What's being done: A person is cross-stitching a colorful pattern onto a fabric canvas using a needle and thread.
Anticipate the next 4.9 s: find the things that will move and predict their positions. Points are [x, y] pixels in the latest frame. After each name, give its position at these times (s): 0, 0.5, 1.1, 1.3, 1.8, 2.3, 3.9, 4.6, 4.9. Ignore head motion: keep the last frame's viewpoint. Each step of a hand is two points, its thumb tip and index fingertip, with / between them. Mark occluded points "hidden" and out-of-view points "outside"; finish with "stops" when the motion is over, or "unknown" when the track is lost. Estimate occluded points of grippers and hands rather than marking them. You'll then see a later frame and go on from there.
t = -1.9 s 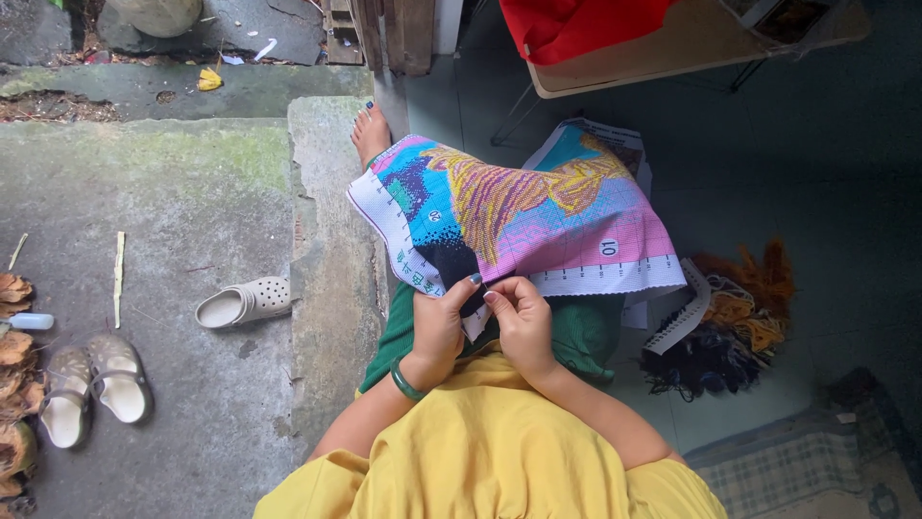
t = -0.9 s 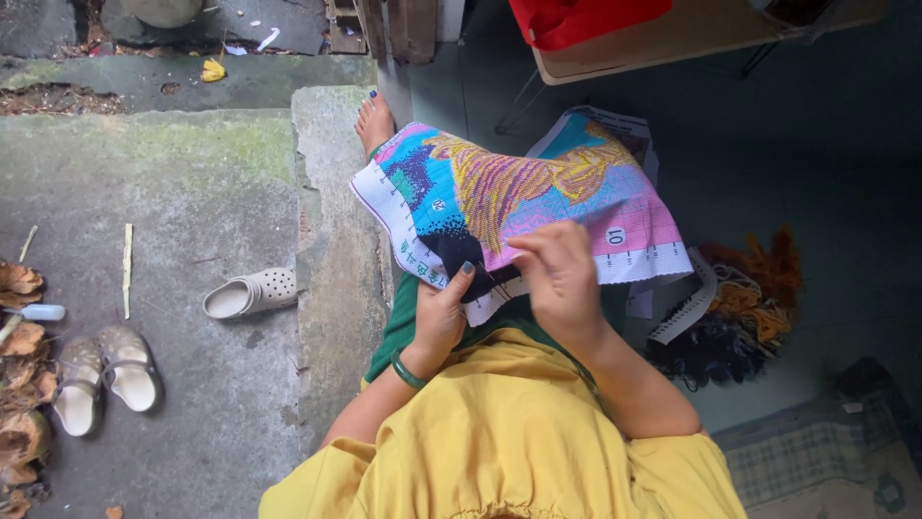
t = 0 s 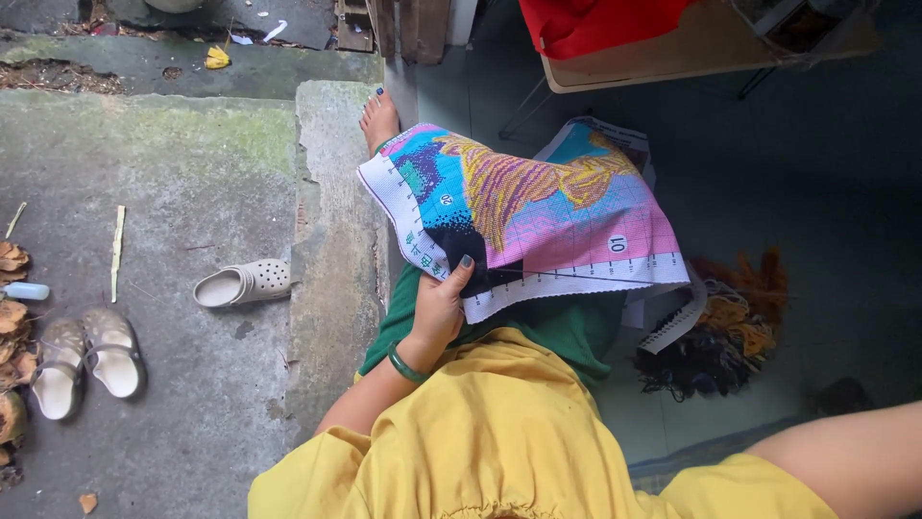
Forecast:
needle with black thread: hidden hidden [477, 307] [504, 303] [489, 282] [490, 280] hidden hidden hidden
left hand: [471, 251]/[463, 237] [470, 253]/[464, 240] [465, 255]/[455, 241] [493, 270]/[472, 240] [485, 274]/[466, 245] [489, 269]/[468, 242] [477, 256]/[461, 236] stops

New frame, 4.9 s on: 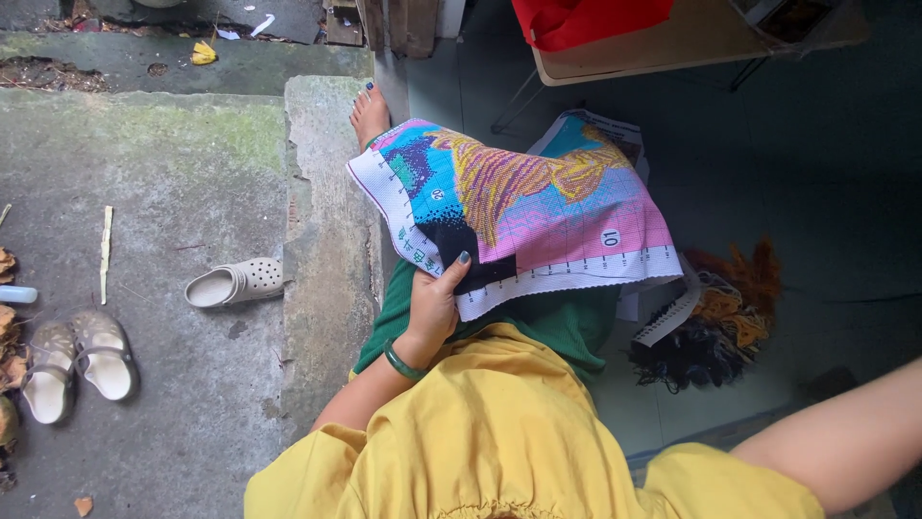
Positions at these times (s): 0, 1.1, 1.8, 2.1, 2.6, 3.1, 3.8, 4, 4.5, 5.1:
needle with black thread: hidden [503, 288] [486, 277] [486, 276] [487, 274] [486, 275] [491, 268] [660, 288] [588, 271] [537, 260]
left hand: [467, 253]/[460, 235] [495, 272]/[465, 237] [486, 274]/[458, 241] [483, 274]/[458, 242] [484, 267]/[462, 239] [486, 259]/[464, 238] [466, 257]/[456, 242] [462, 263]/[457, 239] [468, 253]/[455, 238] [483, 255]/[465, 233]

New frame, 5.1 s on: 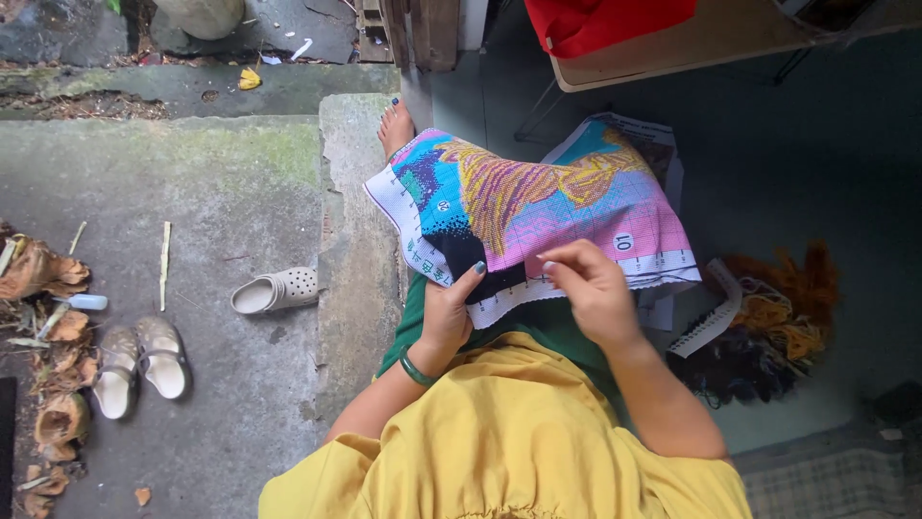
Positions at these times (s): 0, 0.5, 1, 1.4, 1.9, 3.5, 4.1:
needle with black thread: [537, 261] [490, 281] [491, 278] [490, 276] [490, 272] hidden [494, 295]
right hand: [552, 267]/[543, 256] [493, 286]/[492, 279] [494, 282]/[491, 278] [493, 280]/[492, 278] [495, 274]/[496, 280] outside [513, 292]/[508, 292]

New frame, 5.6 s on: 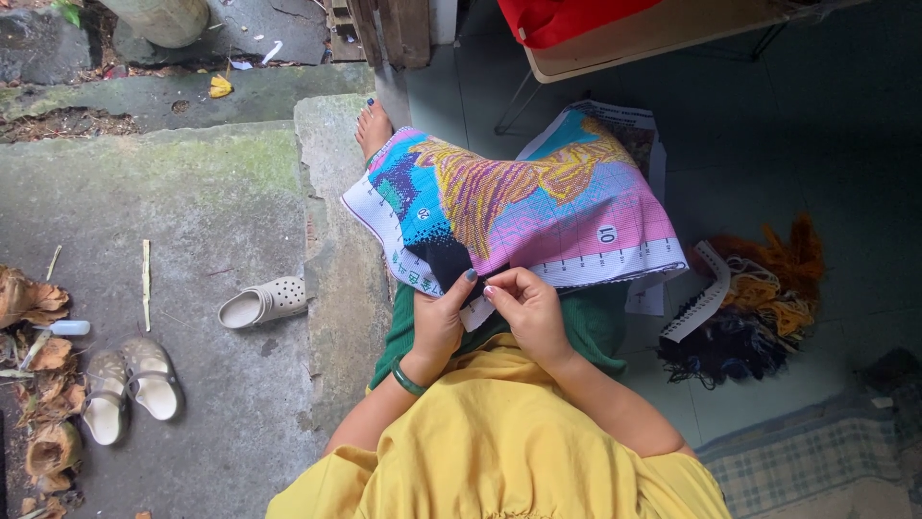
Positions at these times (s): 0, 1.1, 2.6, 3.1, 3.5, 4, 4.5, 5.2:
needle with black thread: [484, 285] [482, 281] [903, 195] [479, 284] [477, 279] [476, 278] [479, 277] [473, 269]
left hand: [477, 271]/[453, 242] [478, 269]/[454, 247] [455, 255]/[440, 241] [459, 258]/[441, 244] [463, 257]/[444, 240] [463, 260]/[445, 239] stops
right hand: [488, 290]/[485, 282] [483, 282]/[486, 288] outside/[903, 174] [484, 290]/[479, 283] [481, 283]/[476, 278] [483, 282]/[479, 275] [483, 281]/[482, 278] [480, 268]/[500, 249]

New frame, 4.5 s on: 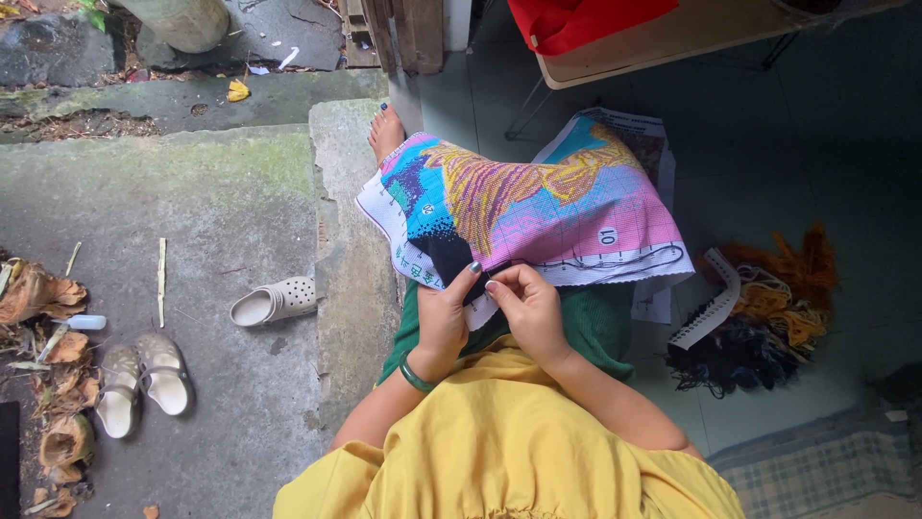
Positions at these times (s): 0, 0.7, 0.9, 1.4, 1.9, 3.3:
right hand: [491, 284]/[489, 281] [488, 271]/[508, 253] [474, 274]/[478, 274] unknown

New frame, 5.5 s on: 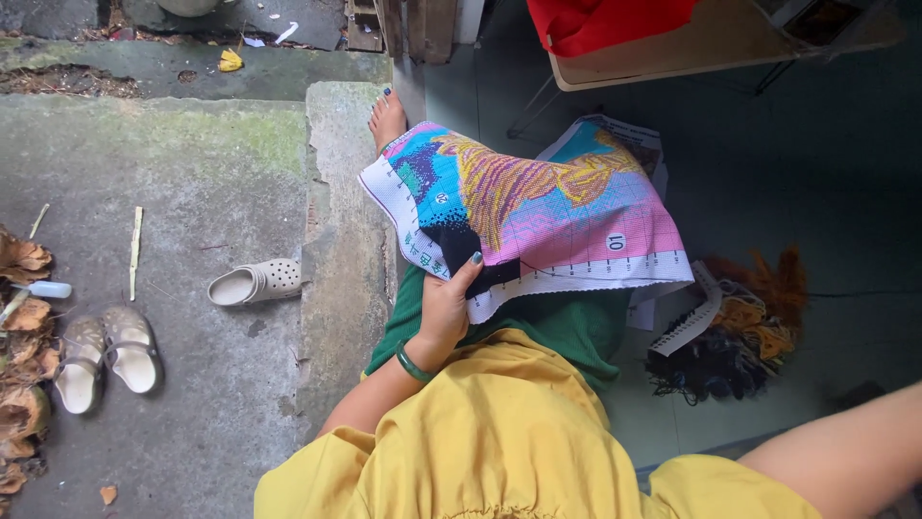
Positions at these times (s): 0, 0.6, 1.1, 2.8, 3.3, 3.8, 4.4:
needle with black thread: hidden [504, 280] [502, 277] [519, 270] [701, 282] [908, 295] [506, 279]

